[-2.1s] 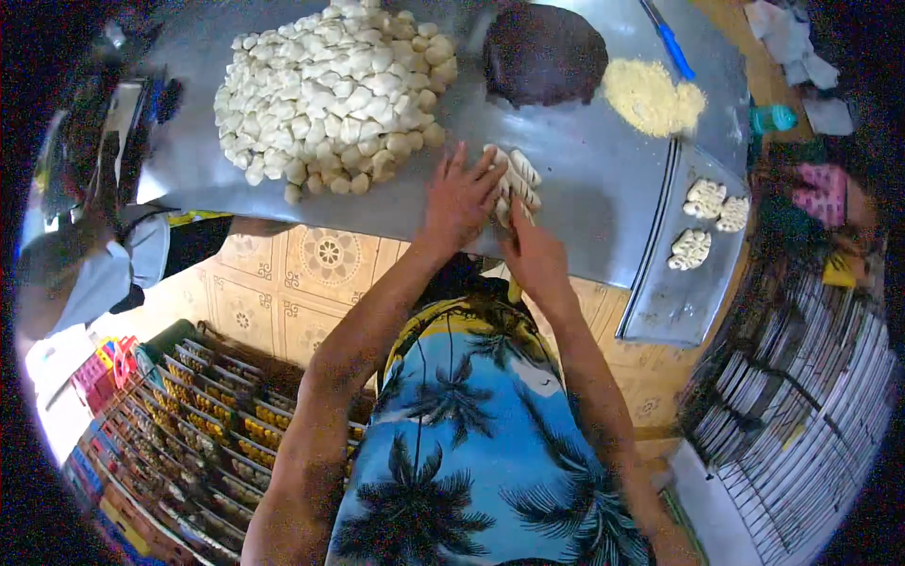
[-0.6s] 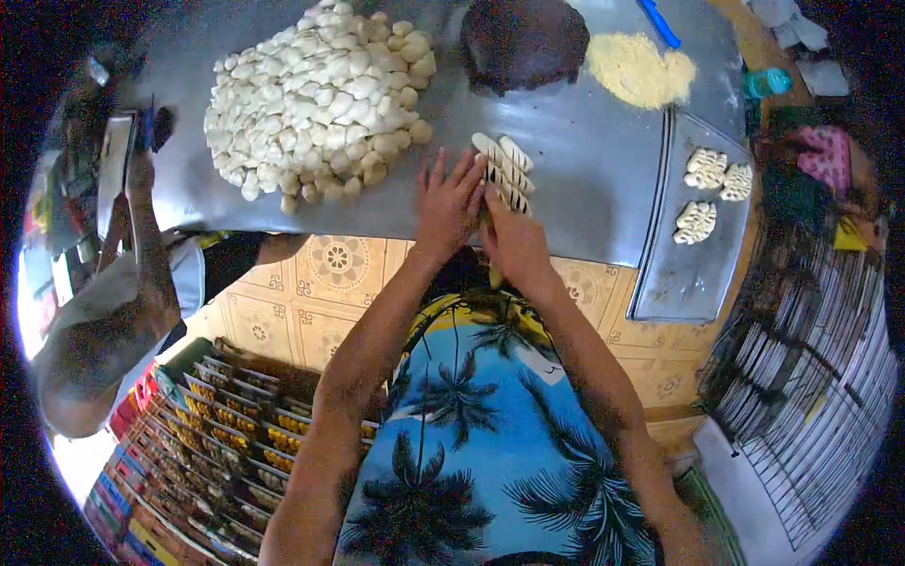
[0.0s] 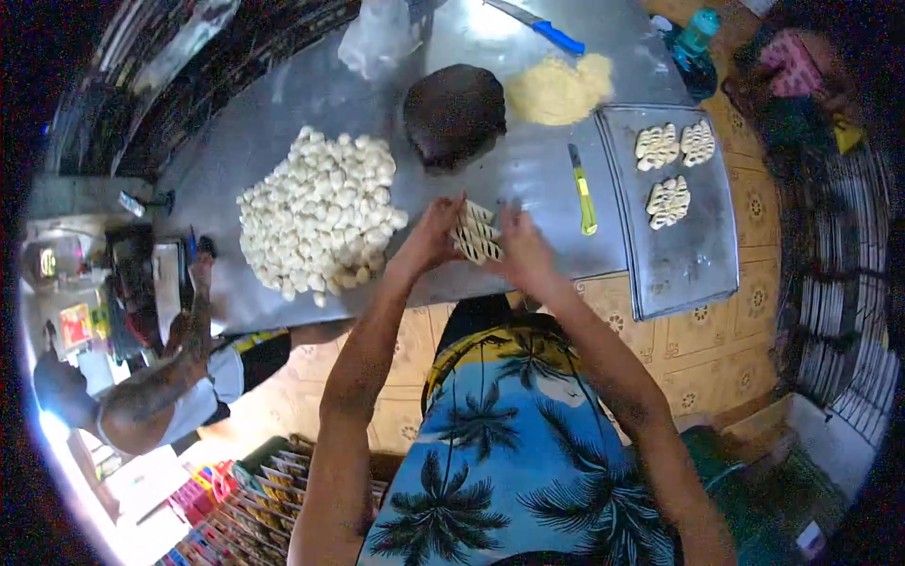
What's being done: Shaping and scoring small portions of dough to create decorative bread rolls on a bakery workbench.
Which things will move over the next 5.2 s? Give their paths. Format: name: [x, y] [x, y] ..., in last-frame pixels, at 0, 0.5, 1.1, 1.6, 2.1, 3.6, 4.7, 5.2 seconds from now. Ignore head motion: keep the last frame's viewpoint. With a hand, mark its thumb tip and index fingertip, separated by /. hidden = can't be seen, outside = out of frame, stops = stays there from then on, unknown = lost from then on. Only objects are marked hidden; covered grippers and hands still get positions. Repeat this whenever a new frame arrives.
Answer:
scored dough roll cluster: [477, 233] [512, 203] [536, 91] [559, 81] [690, 200] [706, 193] stops
small white dough piece: hidden hidden hidden hidden hidden [436, 209] [502, 223] [500, 222]
left hand: [466, 255]/[464, 192] [494, 214]/[492, 175] [554, 123]/[572, 106] [534, 67]/[561, 77] [693, 172]/[697, 185] [438, 226]/[442, 208] [503, 226]/[497, 216] [500, 236]/[494, 217]
right hand: [499, 254]/[508, 210] [504, 244]/[522, 209] [566, 276]/[579, 261] [575, 237]/[586, 216] [687, 218]/[694, 207] [517, 145]/[512, 127] [518, 219]/[514, 205] [514, 228]/[514, 214]

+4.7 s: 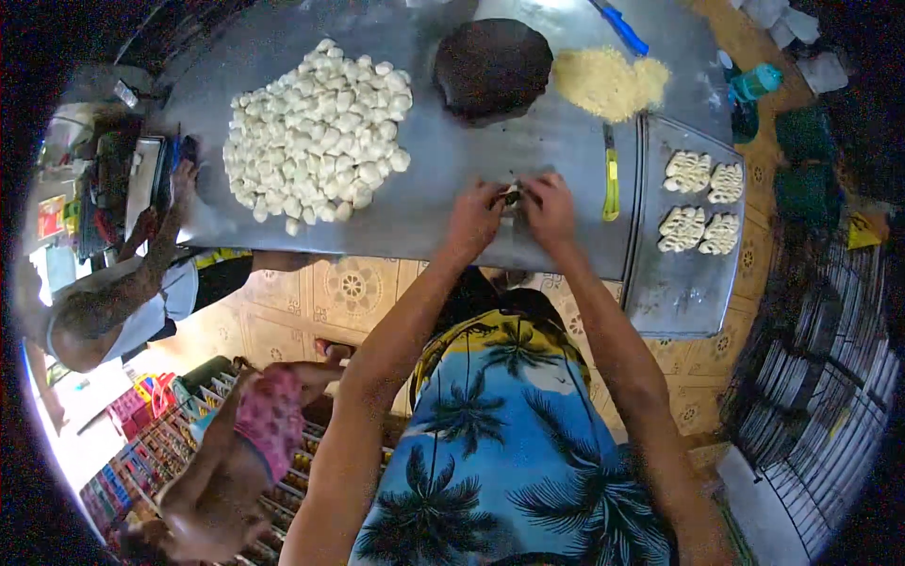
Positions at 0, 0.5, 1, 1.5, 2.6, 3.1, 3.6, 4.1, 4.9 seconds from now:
small white dough piece: [509, 194] [507, 193] [511, 203] [512, 200] [483, 148] stops
small white dough piece: hidden hidden hidden hidden hidden [466, 204] [495, 197] [494, 195] [496, 209]
left hand: [508, 198]/[504, 185] [501, 207]/[501, 185] [505, 204]/[505, 187] [504, 205]/[502, 187] [409, 119]/[406, 110] [473, 207]/[472, 199] [500, 195]/[496, 195] [486, 202]/[489, 171] [489, 212]/[489, 191]
right hand: [525, 195]/[526, 179] [519, 203]/[523, 188] [516, 211]/[518, 193] [517, 209]/[520, 189] [508, 146]/[513, 137] [518, 116]/[528, 115] [503, 227]/[498, 200] [500, 199]/[504, 189] [501, 211]/[502, 194]

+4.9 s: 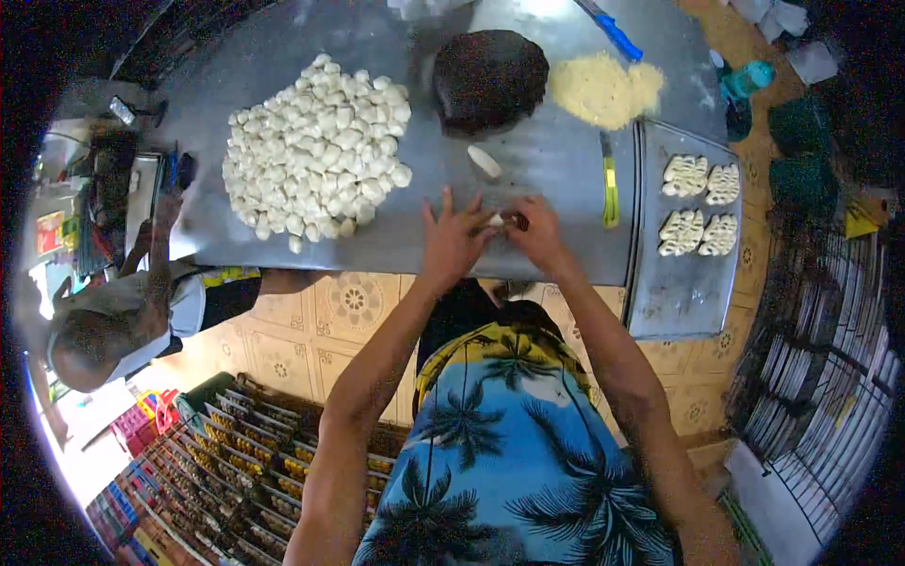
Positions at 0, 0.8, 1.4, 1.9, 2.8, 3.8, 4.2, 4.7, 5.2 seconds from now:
small white dough piece: [498, 221] [488, 228] [504, 166] stops
small white dough piece: hidden hidden [307, 162] [462, 219] [496, 222] [500, 223] [494, 228] [488, 230] [488, 185]
left hand: [491, 224]/[490, 203] [479, 229]/[478, 208] [321, 171]/[314, 170] [467, 223]/[467, 215] [488, 227]/[488, 203] [486, 229]/[486, 212] [486, 236]/[487, 215] [477, 248]/[474, 219] [367, 165]/[365, 149]
right hand: [503, 223]/[504, 206] [500, 238]/[498, 223] [528, 160]/[533, 144] [525, 137]/[529, 135] [508, 217]/[508, 203] [504, 228]/[503, 210] [505, 239]/[500, 216] [497, 239]/[498, 225] [517, 193]/[521, 183]

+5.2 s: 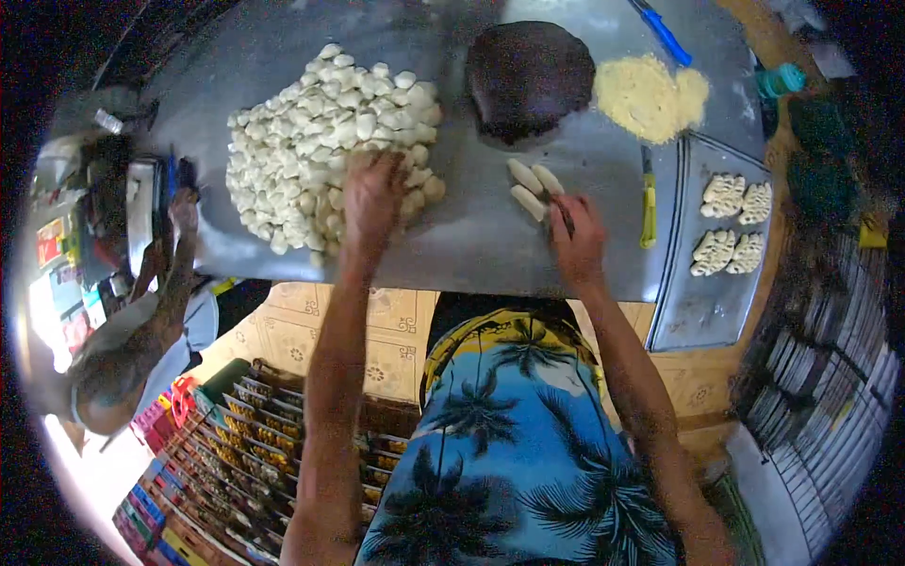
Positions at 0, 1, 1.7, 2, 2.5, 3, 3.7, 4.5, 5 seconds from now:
small white dough piece: hidden [534, 242] [531, 240] [537, 242] [534, 233] [541, 244] [545, 227] [550, 205] [550, 205]
left hand: [394, 176]/[390, 158] [537, 244]/[533, 239] [522, 244]/[520, 224] [532, 245]/[529, 221] [534, 236]/[526, 212] [535, 242]/[533, 223] [527, 253]/[525, 230] [429, 169]/[429, 154] [503, 246]/[502, 236]
right hand: [557, 208]/[560, 196] [559, 244]/[557, 224] [543, 238]/[539, 224] [540, 237]/[541, 223] [544, 233]/[547, 217] [549, 239]/[545, 227] [540, 253]/[536, 236] [567, 211]/[574, 199] [542, 139]/[548, 122]

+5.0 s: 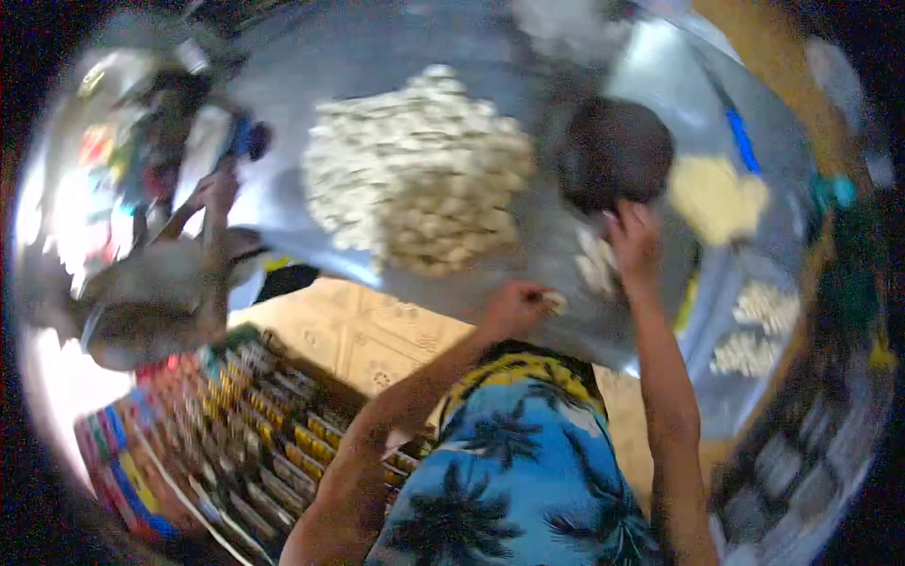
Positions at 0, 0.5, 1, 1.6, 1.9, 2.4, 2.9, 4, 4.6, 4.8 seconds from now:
small white dough piece: [553, 301] [580, 300] [584, 307] [582, 308] [582, 306] [584, 305] [584, 319] [585, 291] stops
small white dough piece: hidden hidden hidden hidden hidden hidden hidden hidden [545, 314] [570, 315]
left hand: [552, 302]/[552, 292] [584, 303]/[578, 298] [586, 302]/[583, 299] [574, 304]/[579, 283] [575, 308]/[581, 283] [577, 309]/[582, 290] [576, 316]/[580, 299] [507, 237]/[508, 221] [544, 330]/[543, 317] [570, 317]/[568, 311]
right hand: [613, 214]/[622, 199] [620, 259]/[622, 260] [592, 317]/[593, 307] [585, 309]/[588, 296] [587, 309]/[589, 292] [590, 317]/[590, 297] [591, 315]/[591, 300] [612, 287]/[617, 277] [622, 210]/[629, 206] [598, 309]/[599, 301]

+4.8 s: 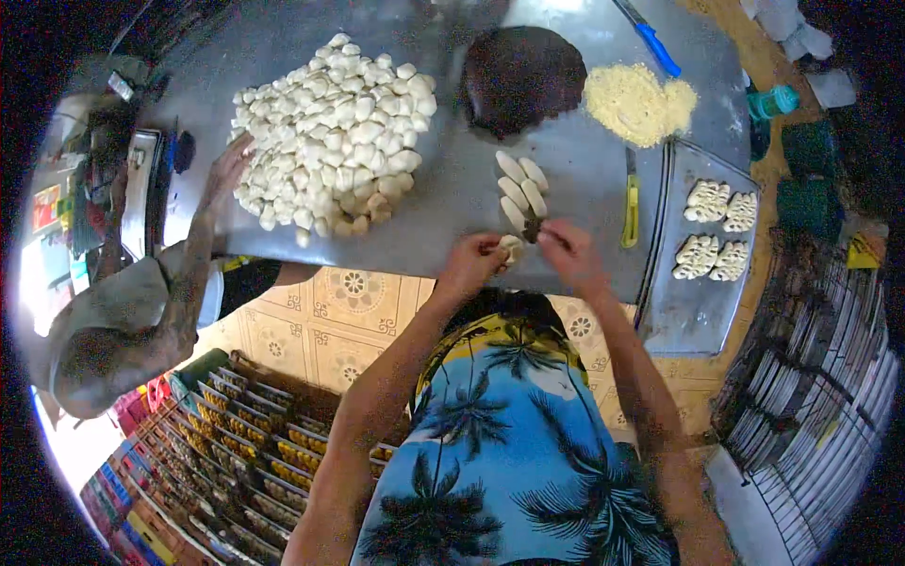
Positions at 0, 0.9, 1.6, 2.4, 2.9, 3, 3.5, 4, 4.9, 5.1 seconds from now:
yellow utility knife: [631, 200] [631, 200] [631, 200] [631, 200] [631, 200] [631, 200] [631, 200] [637, 182] [598, 210] [598, 220]
small white dough piece: [509, 249] [517, 243] [515, 240] [519, 249] [502, 258] [500, 267] [532, 214] hidden hidden hidden
left hand: [509, 250]/[506, 246] [508, 251]/[507, 224] [504, 247]/[503, 226] [505, 252]/[509, 234] [494, 264]/[499, 242] [486, 264]/[493, 241] [520, 244]/[523, 226] [551, 215]/[549, 175] stops
right hand: [535, 234]/[536, 228] [516, 252]/[514, 235] [522, 242]/[520, 231] [528, 249]/[524, 236] [506, 270]/[503, 252] [517, 271]/[514, 256] [536, 223]/[540, 214] [640, 208]/[652, 190] [600, 227]/[601, 214] [596, 224]/[594, 221]

